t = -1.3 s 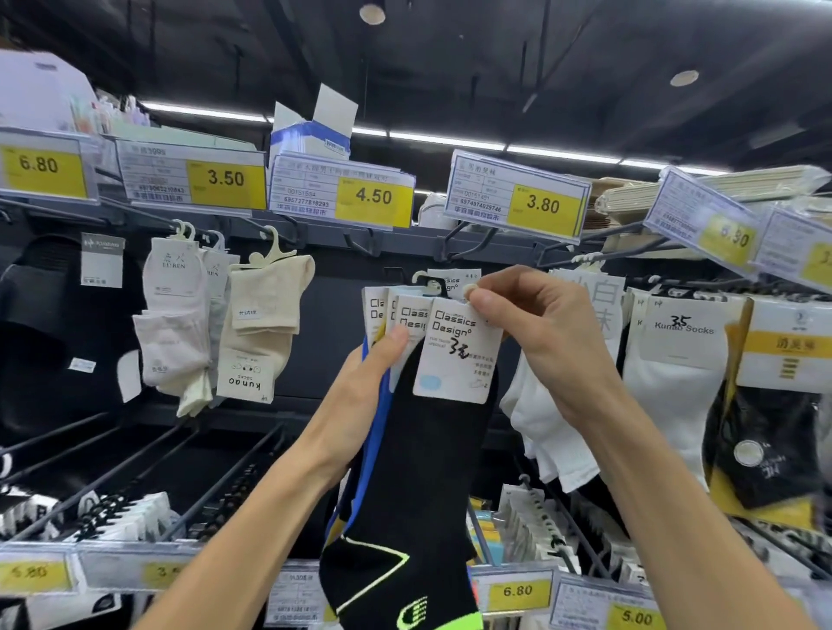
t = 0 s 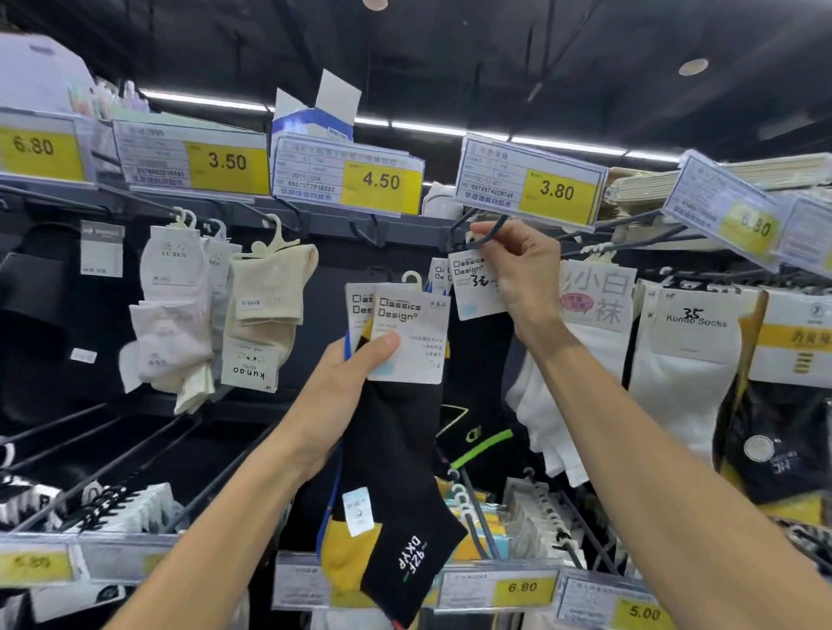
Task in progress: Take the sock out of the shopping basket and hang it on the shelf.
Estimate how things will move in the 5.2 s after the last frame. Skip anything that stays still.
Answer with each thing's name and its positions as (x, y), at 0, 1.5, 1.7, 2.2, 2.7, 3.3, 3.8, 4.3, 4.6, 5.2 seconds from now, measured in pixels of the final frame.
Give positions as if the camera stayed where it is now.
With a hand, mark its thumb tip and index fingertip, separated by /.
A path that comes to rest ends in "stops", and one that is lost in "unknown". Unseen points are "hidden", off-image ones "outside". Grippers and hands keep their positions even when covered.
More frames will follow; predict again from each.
black socks with yellow and blue trim: (394, 448) (463, 384) (478, 358) (471, 345) stops
left hand: (399, 331)/(421, 320) (471, 311)/(476, 300) (464, 320)/(463, 310) (562, 401)/(552, 331) outside unknown
right hand: (476, 238)/(471, 227) (505, 248)/(502, 238) (491, 235)/(483, 230) (566, 352)/(554, 324) outside unknown

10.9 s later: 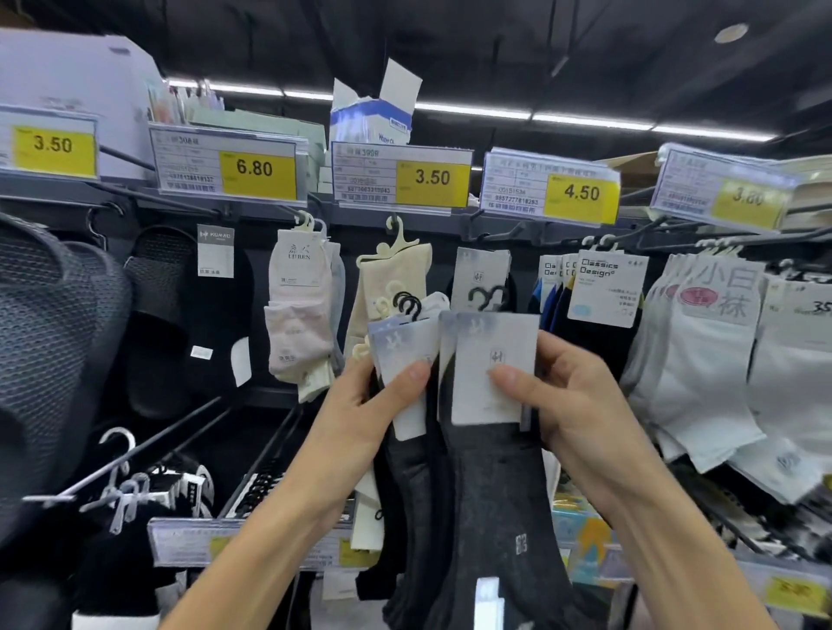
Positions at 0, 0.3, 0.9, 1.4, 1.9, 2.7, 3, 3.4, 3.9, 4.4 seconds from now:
dark gray dress socks: (497, 474) (521, 363) (490, 343) (484, 300) (484, 300) hidden hidden hidden hidden hidden
dark gray and black dress socks: (413, 461) (418, 467) (430, 472) (455, 473) (461, 471) (488, 311) (484, 338) stops
white ankle socks with pink sticker: (498, 472) (489, 470) (485, 487) (445, 425) (411, 374) (460, 425) (473, 424) (599, 451) (746, 368) (732, 360)
cream socks with red flowers: (368, 507) (347, 513) (351, 515) (373, 468) (374, 457) (395, 444) (411, 441) (534, 414) (660, 428) (646, 413)
cream socks with pink bow: hidden hidden hidden hidden hidden (364, 505) (376, 508) (514, 394) (617, 415) (588, 392)
left hand: (427, 358)/(434, 340) (393, 361)/(406, 344) (413, 360)/(421, 346) (415, 356)/(441, 343) (418, 349)/(427, 347) (438, 364)/(460, 363) (461, 372)/(476, 364) (600, 422)/(599, 403) (674, 411)/(655, 341) (664, 424)/(578, 305)
right hand: (492, 377)/(481, 336) (522, 288)/(529, 264) (493, 286)/(525, 247) (453, 363)/(472, 331) (491, 364)/(502, 330) (492, 273)/(498, 232) (549, 281)/(545, 257) (635, 375)/(655, 345) (807, 280)/(806, 259) (754, 270)/(757, 238)

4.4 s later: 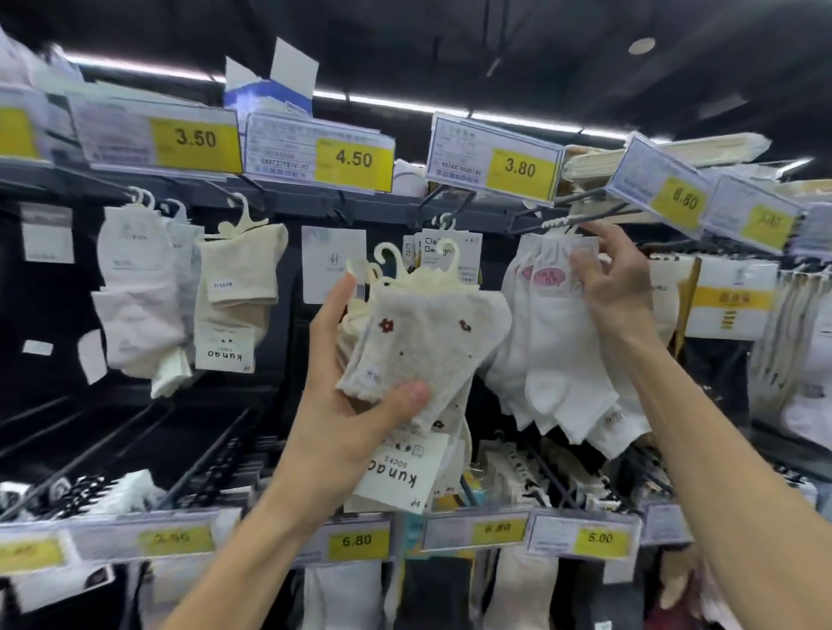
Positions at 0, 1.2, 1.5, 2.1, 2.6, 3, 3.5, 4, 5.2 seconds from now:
white ankle socks with pink sticker: (566, 331) (544, 338) stops
cream socks with red flowers: (422, 377) (129, 368) (124, 358) (204, 282) (225, 266) (179, 332) hidden hidden hidden
cream socks with pink bow: (358, 357) (31, 400) (5, 384) (4, 335) (65, 349) (119, 342) (190, 303) (211, 292) hidden
left hand: (429, 385)/(352, 271) (68, 280)/(130, 272) (63, 274)/(110, 261) outside (90, 299)/(75, 244) (134, 305)/(92, 210) (152, 302)/(115, 235) (151, 397)/(162, 367) unknown
right hand: (579, 246)/(583, 217) (150, 273)/(115, 207) (135, 273)/(138, 264) (243, 214)/(232, 217) (243, 229)/(245, 198) (135, 236)/(178, 195) (238, 215)/(224, 200) (235, 213)/(238, 212) unknown

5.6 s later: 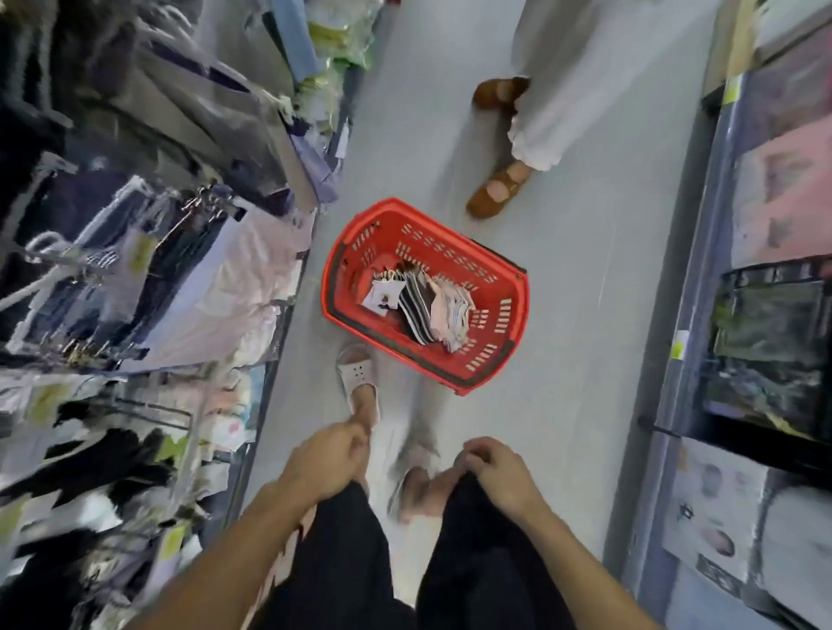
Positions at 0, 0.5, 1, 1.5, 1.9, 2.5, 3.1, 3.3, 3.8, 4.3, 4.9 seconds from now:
cream and blush ankle socks: (439, 312) (439, 312) (437, 309) (414, 292) (273, 298) hidden hidden hidden hidden hidden hidden
light gray ribbed socks: hidden hidden (447, 302) (426, 287) (369, 422) hidden hidden hidden hidden hidden hidden
pink and blue ankle socks: hidden hidden (452, 302) (433, 288) (381, 412) hidden hidden hidden hidden hidden hidden
pale blue and cream socks: (459, 316) (459, 316) (460, 303) (441, 286) (344, 277) hidden hidden hidden hidden hidden hidden
left hand: (363, 444)/(365, 448) (442, 308)/(439, 304) (462, 302)/(444, 301) (452, 299)/(449, 292) (352, 283)/(325, 254) unknown
right hand: (471, 462)/(459, 457) (453, 318)/(468, 316) (450, 315)/(460, 300) (437, 310)/(446, 284) (372, 310)/(359, 278) unknown

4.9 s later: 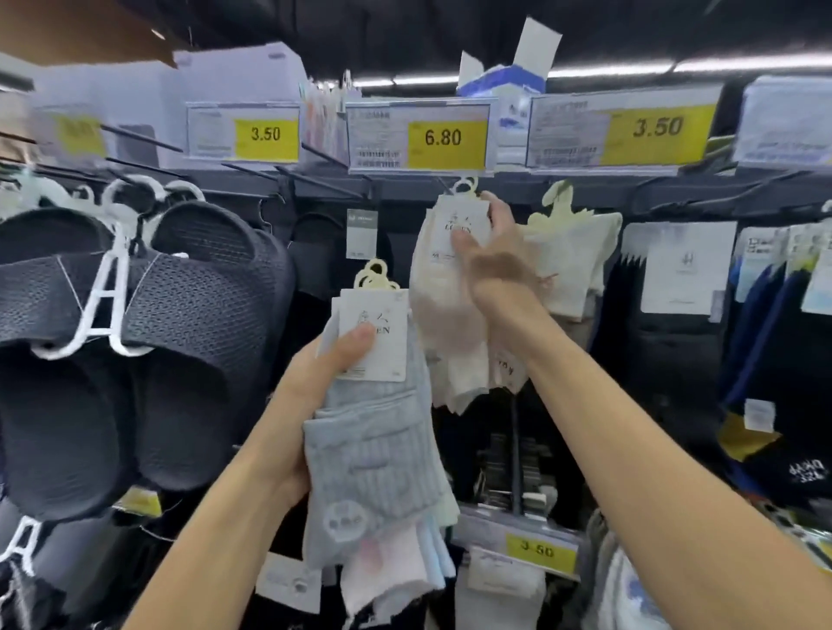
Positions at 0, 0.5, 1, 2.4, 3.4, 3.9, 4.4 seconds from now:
cream and blush ankle socks: (455, 299) (452, 295) (410, 242) hidden hidden hidden hidden
light gray ribbed socks: (370, 429) (358, 385) (373, 370) (443, 288) (380, 246) stops
pink and blue ankle socks: (390, 572) (390, 500) (403, 489) (358, 414) (390, 415) (422, 411) (443, 343)
pale blue and cream socks: hidden hidden (346, 419) (311, 305) (338, 351) (333, 342) (346, 356)
left hand: (375, 336)/(397, 339) (372, 300)/(396, 296) (385, 294)/(388, 278) (351, 294)/(354, 279) (366, 304)/(361, 277) (358, 294)/(348, 273) (353, 302)/(356, 285)
right hand: (461, 226)/(481, 187) (452, 243)/(476, 195) (383, 307)/(407, 266) (448, 239)/(479, 192) (410, 317)/(416, 277) (427, 304)/(434, 255) (470, 247)/(473, 214)

